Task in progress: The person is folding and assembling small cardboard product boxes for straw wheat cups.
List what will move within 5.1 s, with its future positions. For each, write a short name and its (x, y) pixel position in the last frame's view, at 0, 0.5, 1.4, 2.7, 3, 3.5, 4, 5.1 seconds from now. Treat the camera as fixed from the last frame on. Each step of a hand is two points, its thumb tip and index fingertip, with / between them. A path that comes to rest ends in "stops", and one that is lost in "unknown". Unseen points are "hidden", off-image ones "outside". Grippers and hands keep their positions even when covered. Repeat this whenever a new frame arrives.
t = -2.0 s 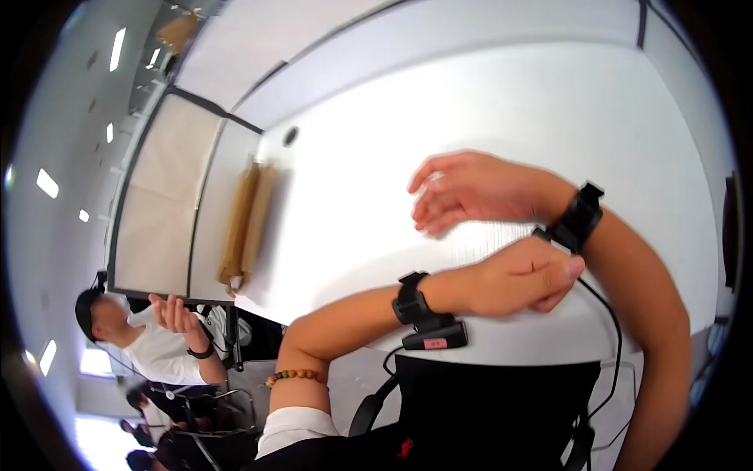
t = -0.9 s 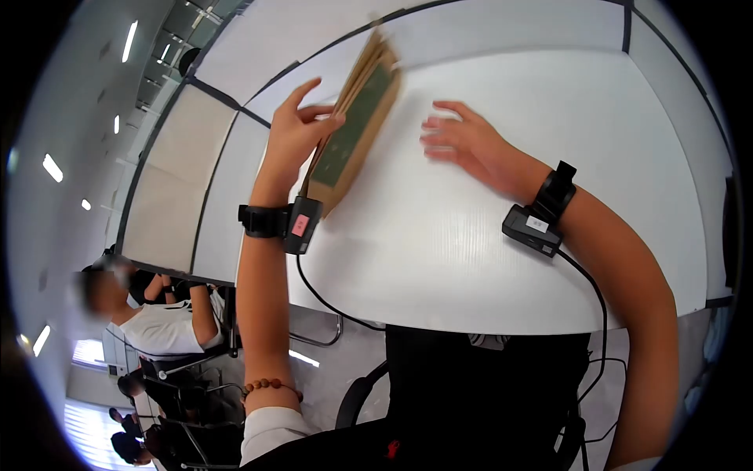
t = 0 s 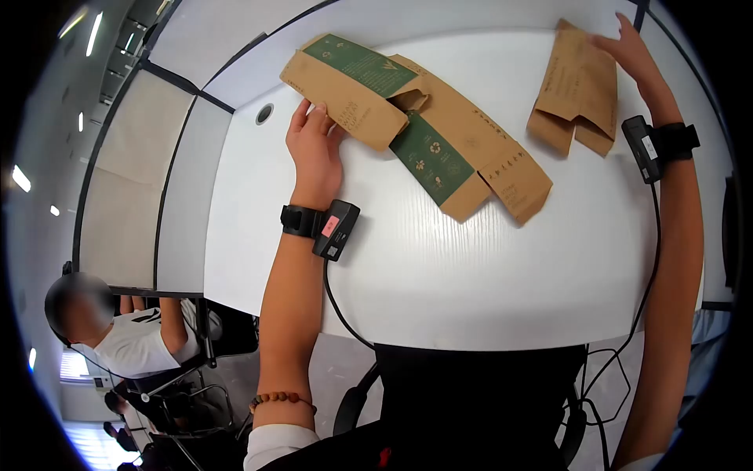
brown and green cardboard cup box: (351, 89) (347, 87) (425, 116) (489, 37) (446, 111) (435, 90) (428, 88) (444, 96)
brown and green cardboard cup box: (465, 147) (523, 53) (625, 120) stops
brown and green cardboard cup box: (576, 89) (673, 141) stops
left hand: (322, 105)/(317, 94) (318, 107)/(313, 93) (380, 125)/(364, 70) (420, 143)/(361, 62) (390, 137)/(400, 100) (417, 150)/(410, 82) (373, 131)/(401, 107) (419, 128)/(426, 105)
right hand: (600, 35)/(613, 11) (501, 102)/(503, 85) (439, 131)/(422, 49) (471, 81)/(487, 14) (471, 117)/(445, 70) (454, 144)/(438, 86) (455, 140)/(470, 129) (464, 124)/(444, 77)

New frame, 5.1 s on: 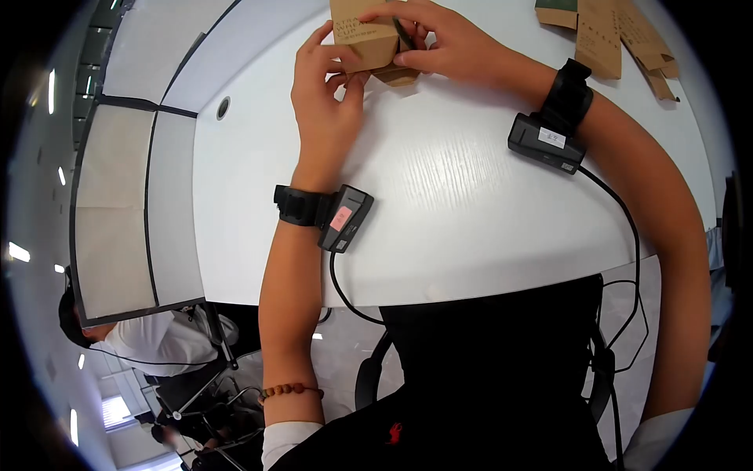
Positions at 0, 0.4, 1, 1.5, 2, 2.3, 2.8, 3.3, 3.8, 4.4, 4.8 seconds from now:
brown and green cardboard cup box: (368, 33) (377, 33) (365, 31) (362, 32) (360, 28) (359, 29) (363, 28) (362, 30) (381, 18) (373, 24) (368, 33)
left hand: (359, 75)/(357, 49) (371, 66)/(364, 47) (364, 64)/(346, 63) (374, 92)/(371, 81) (368, 60)/(335, 44) (361, 59)/(331, 27) (366, 64)/(335, 28) (358, 59)/(338, 26) (379, 90)/(370, 56) (377, 83)/(358, 59) (400, 79)/(353, 26)
right hand: (402, 57)/(370, 17) (390, 51)/(376, 8) (400, 70)/(362, 24) (404, 69)/(367, 25) (389, 64)/(361, 22) (383, 55)/(355, 19) (392, 47)/(362, 9) (395, 48)/(362, 2) (407, 39)/outside (401, 52)/outside (398, 67)/(364, 28)

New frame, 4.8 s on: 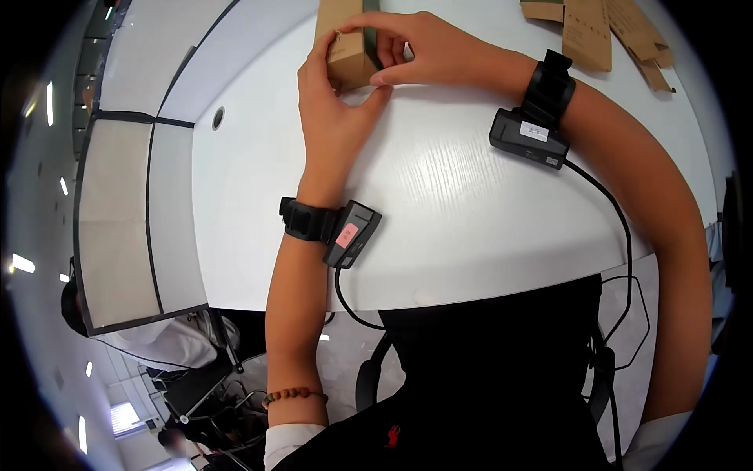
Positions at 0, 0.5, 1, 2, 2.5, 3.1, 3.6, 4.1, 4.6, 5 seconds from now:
brown and green cardboard cup box: (351, 42) (256, 57) (57, 109) hidden hidden hidden hidden hidden hidden hidden
brown and green cardboard cup box: (575, 24) (575, 24) (575, 24) outside (391, 36) (314, 61) (306, 111) (343, 18) (343, 16) (341, 12)
brown and green cardboard cup box: (640, 35) (640, 35) (640, 35) (517, 2) (445, 2) outside outside stops
left hand: (385, 87)/(336, 36) (246, 134)/(206, 100) unknown
right hand: (383, 75)/(347, 37) (384, 65)/(355, 22) (380, 62)/(366, 41) outside (358, 26)/outside (371, 22)/(390, 25) (311, 141)/(243, 49) (395, 89)/(345, 9) (393, 60)/(365, 24) (397, 57)/(369, 41)

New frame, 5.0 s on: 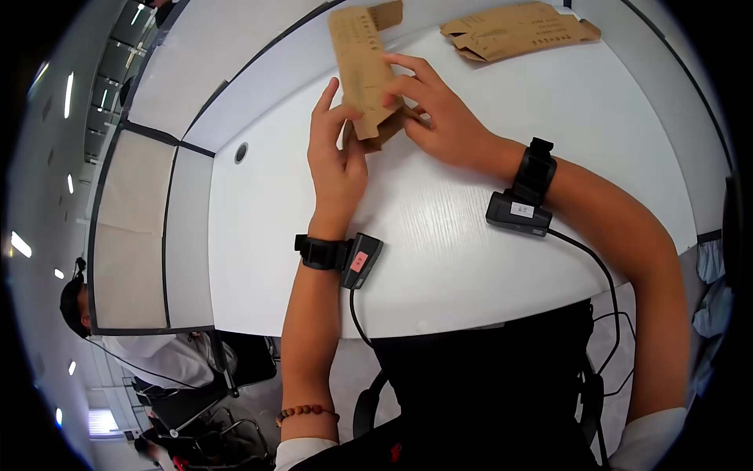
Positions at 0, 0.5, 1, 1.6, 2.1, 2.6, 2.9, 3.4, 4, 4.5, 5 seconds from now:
brown and green cardboard cup box: (367, 75) (376, 92) (382, 88) (364, 71) (360, 75) (370, 78) (378, 81) (369, 83) (373, 89) (382, 87) (383, 90)
left hand: (351, 136)/(356, 109) (359, 128)/(351, 111) (385, 134)/(378, 107) (376, 134)/(374, 123) (372, 131)/(358, 108) (370, 125)/(354, 91) (353, 117)/(354, 97) (348, 118)/(343, 102) (347, 128)/(345, 105) (340, 146)/(362, 118) (351, 166)/(366, 121)
right hand: (411, 121)/(390, 106) (397, 125)/(372, 96) (395, 120)/(370, 90) (395, 123)/(371, 82) (391, 135)/(367, 84) (389, 132)/(367, 85) (396, 128)/(370, 87) (399, 126)/(363, 95) (397, 127)/(370, 91) (400, 116)/(386, 83) (400, 115)/(389, 84)

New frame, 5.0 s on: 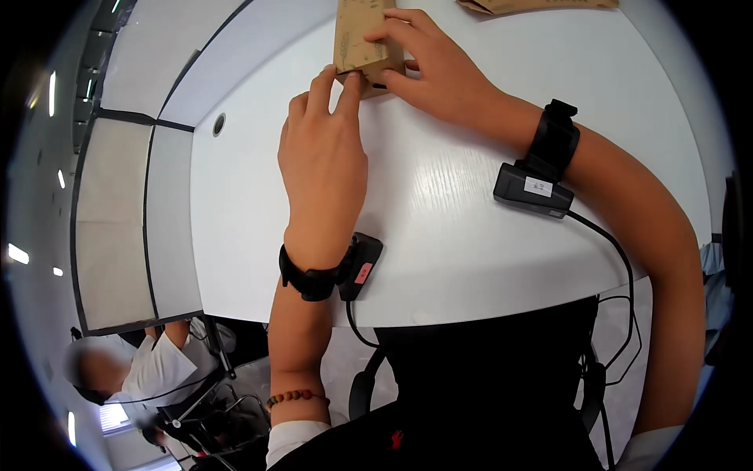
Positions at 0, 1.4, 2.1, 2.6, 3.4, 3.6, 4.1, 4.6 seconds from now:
brown and green cardboard cup box: (367, 42) (344, 36) (108, 352) (144, 337) hidden hidden hidden hidden
left hand: (332, 132)/(348, 79) (376, 94)/(322, 55) (156, 375)/(152, 393) (151, 342)/(147, 350) (172, 318)/(162, 315) (190, 308)/(173, 302) (182, 344)/(180, 337) (193, 322)/(176, 314)
right hand: (389, 72)/(375, 36) (381, 95)/(355, 47) (391, 86)/(367, 51) (391, 88)/(364, 58) (395, 93)/(367, 79) (394, 95)/(369, 82) (386, 105)/(390, 105) (394, 98)/(389, 98)

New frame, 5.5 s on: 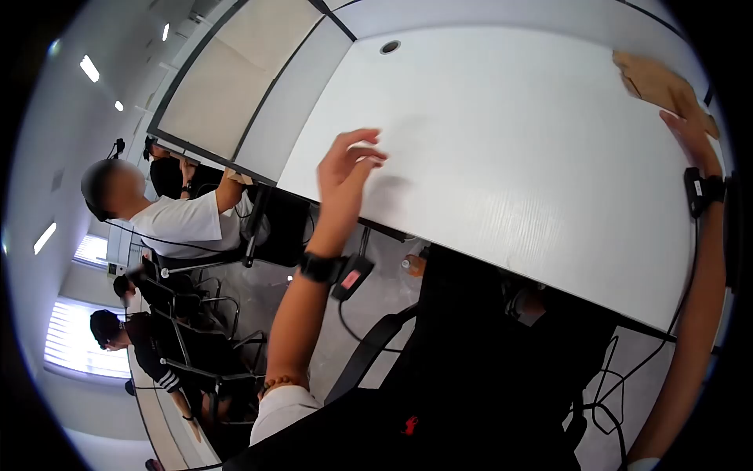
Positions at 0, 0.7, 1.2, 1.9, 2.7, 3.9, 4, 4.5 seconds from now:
brown and green cardboard cup box: (661, 87) (536, 89) (531, 97) (545, 87) (561, 83) (548, 87) (546, 85) (554, 91)
left hand: (371, 161)/(375, 132) (515, 124)/(486, 77) (500, 142)/(491, 92) (540, 90)/(534, 79) (541, 105)/(547, 62) (537, 103)/(563, 73) (528, 94)/(556, 72) (552, 105)/(558, 78)
right hand: (665, 112)/(673, 87) (614, 79)/(603, 68) (624, 74)/(614, 55) (547, 95)/(552, 64) (580, 77)/(589, 47) (558, 103)/(564, 61) (557, 103)/(563, 61) (566, 106)/(567, 68)

